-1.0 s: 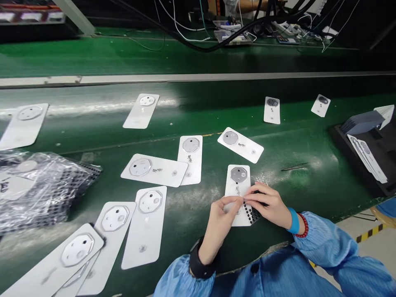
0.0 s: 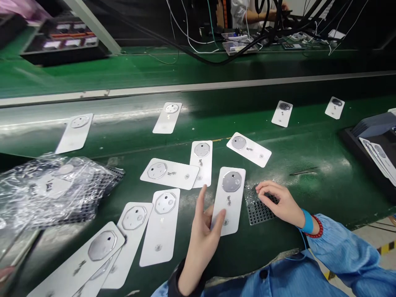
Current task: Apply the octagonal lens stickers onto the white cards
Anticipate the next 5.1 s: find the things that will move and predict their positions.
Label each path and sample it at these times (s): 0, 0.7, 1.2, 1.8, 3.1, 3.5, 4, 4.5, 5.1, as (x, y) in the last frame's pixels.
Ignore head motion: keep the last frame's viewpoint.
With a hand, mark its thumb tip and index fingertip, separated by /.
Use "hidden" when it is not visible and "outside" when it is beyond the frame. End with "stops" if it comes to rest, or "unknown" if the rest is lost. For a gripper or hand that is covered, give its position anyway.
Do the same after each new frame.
white card with octagonal lens: (228, 200) (251, 212) (246, 212) (212, 211) (227, 214) (242, 230) (253, 228) (252, 233) (247, 214)
clear sheet of black stickers: (260, 202) (266, 189) (266, 189) (258, 203) (257, 197) (257, 185) (255, 180) stops
left hand: (225, 206)/(207, 186) (251, 204)/(247, 198) (247, 204)/(245, 199) (214, 195)/(203, 190) (231, 200)/(229, 197) (235, 209)/(233, 198) (249, 214)/(253, 204) (246, 212)/(249, 207) (241, 199)/(241, 203)
right hand: (259, 196)/(259, 200) (258, 201)/(249, 200) (257, 212)/(243, 206) (258, 194)/(254, 189) (261, 196)/(260, 202) (268, 183)/(269, 188) (256, 205)/(248, 212) (258, 218)/(240, 211) (246, 204)/(243, 191)

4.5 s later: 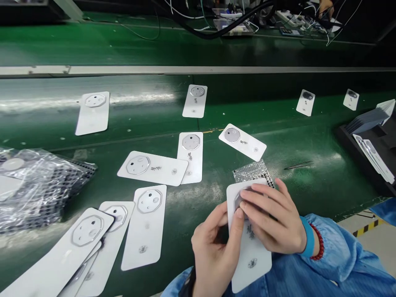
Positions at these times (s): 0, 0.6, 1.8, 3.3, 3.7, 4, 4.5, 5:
white card with octagonal lens: (249, 234) (250, 224) (304, 98) stops
white card with octagonal lens: (195, 101) (195, 101) (212, 113) (236, 190) (236, 191) (221, 202) (239, 226) (239, 215)
clear sheet of black stickers: (254, 177) (254, 177) (251, 181) (256, 199) (256, 191) (252, 194) (258, 194) (258, 194)
left hand: (242, 211)/(244, 205) (236, 198)/(236, 201) (213, 129)/(214, 114) (242, 198)/(246, 203) (241, 196)/(246, 202) (223, 203)/(221, 197) (239, 210)/(234, 198) (241, 211)/(243, 203)
right hand: (254, 217)/(236, 212) (241, 203)/(238, 188) (251, 193)/(246, 189) (243, 202)/(243, 207) (246, 205)/(240, 204) (249, 201)/(248, 205) (251, 206)/(247, 211) (253, 208)/(241, 208)

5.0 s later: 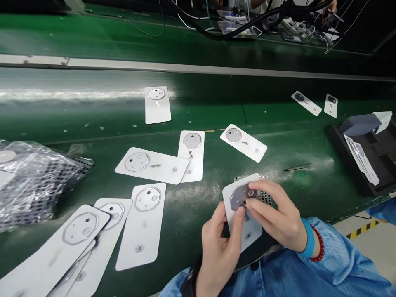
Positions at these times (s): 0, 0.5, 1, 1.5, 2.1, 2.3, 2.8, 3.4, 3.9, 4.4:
white card with octagonal lens: (244, 213) (238, 218) (199, 213) (243, 210) (243, 209) (243, 209) (219, 219) (247, 217) (247, 222) (242, 221)
clear sheet of black stickers: (261, 193) (261, 193) (251, 195) (250, 196) (253, 192) (253, 192) (250, 194) (252, 186) stops
left hand: (242, 210)/(245, 202) (239, 205)/(237, 199) (201, 194)/(185, 184) (246, 198)/(247, 206) (240, 196)/(240, 216) (240, 194)/(238, 215) (214, 210)/(196, 192) (240, 212)/(245, 215) (237, 210)/(242, 214) (232, 200)/(234, 211)
right hand: (256, 207)/(244, 206) (258, 207)/(249, 194) (248, 200)/(244, 189) (252, 199)/(247, 191) (248, 204)/(240, 205) (246, 207)/(239, 207) (258, 190)/(256, 194) (249, 206)/(239, 208) (255, 217)/(236, 207) (252, 199)/(244, 180)

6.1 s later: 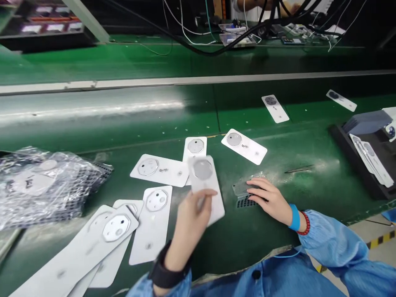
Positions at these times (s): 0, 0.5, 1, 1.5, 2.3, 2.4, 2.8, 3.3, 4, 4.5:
white card with octagonal lens: (206, 190) (238, 201) hidden hidden (230, 219) (230, 219) (232, 218) (229, 225) (233, 215) (207, 212)
clear sheet of black stickers: (249, 192) (246, 206) (249, 202) (251, 199) (260, 198) (260, 198) (260, 198) (260, 198) (260, 198) (252, 189)
left hand: (214, 191)/(215, 185) (243, 200)/(243, 201) unknown

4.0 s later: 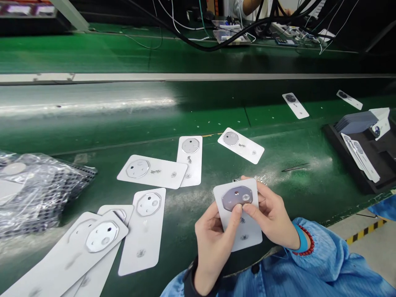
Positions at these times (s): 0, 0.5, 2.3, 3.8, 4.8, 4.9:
white card with octagonal lens: (238, 215) (205, 215) hidden (238, 225) (235, 228) (235, 233)
clear sheet of black stickers: (259, 181) (250, 188) (253, 193) (248, 184) stops
left hand: (240, 205)/(239, 201) (204, 199)/(194, 183) unknown
right hand: (242, 204)/(239, 176) (251, 196)/(246, 193) (260, 191)/(257, 195) (250, 213)/(234, 200) (246, 199)/(242, 182) (246, 200)/(242, 182)

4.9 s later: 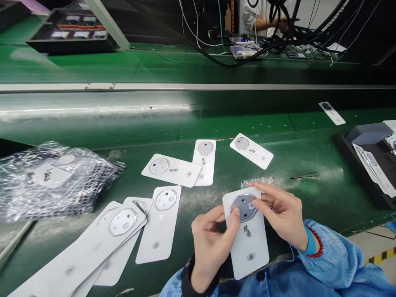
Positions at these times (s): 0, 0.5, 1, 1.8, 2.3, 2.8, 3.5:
white card with octagonal lens: (246, 231) (270, 113) (283, 116) stops
white card with octagonal lens: (251, 151) (251, 151) (247, 152) (232, 215) (256, 207) (251, 204) (251, 209)
left hand: (238, 208)/(240, 220) (235, 179)/(235, 170) (229, 176)/(230, 171) (233, 202)/(234, 201) (253, 199)/(254, 200) (250, 200)/(249, 198) (253, 193)/(252, 199)
right hand: (256, 201)/(254, 183) (271, 119)/(273, 118) (248, 165)/(252, 149) (258, 200)/(254, 197) (255, 199)/(247, 199) (254, 198)/(251, 201) (255, 197)/(251, 200)

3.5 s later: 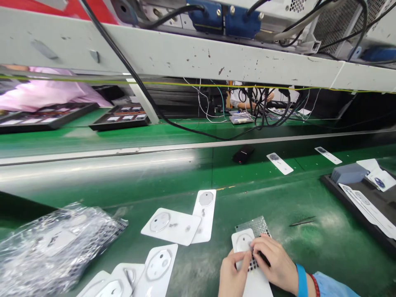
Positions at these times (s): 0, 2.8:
white card with octagonal lens: (251, 266) (276, 226)
right hand: (257, 254)/(253, 259) (271, 224)/(270, 221)

